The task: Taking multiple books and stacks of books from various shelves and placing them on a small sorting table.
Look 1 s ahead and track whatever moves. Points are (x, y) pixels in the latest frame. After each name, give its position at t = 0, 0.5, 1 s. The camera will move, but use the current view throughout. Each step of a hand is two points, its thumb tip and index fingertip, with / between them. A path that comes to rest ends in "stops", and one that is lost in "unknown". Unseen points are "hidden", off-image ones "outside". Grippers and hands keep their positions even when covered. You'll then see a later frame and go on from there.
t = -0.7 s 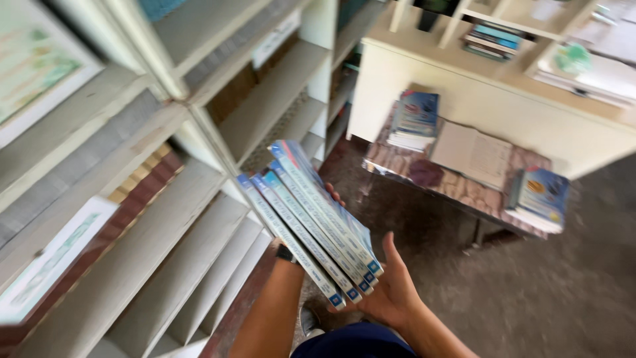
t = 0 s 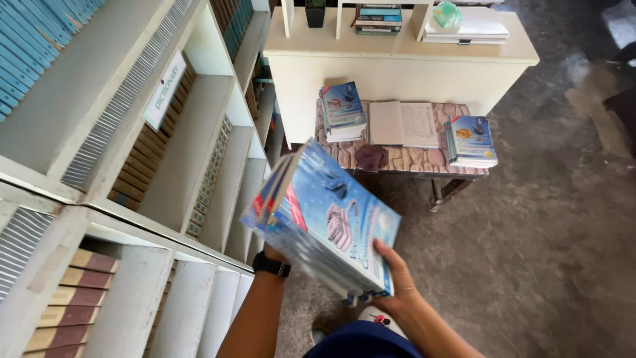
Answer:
stack of blue books: (323, 223) (362, 178) (351, 87)
left hand: (254, 203)/(261, 197) (307, 233)/(312, 239) (315, 190)/(317, 196)
right hand: (374, 248)/(354, 247) (378, 188)/(376, 188) (360, 91)/(372, 97)

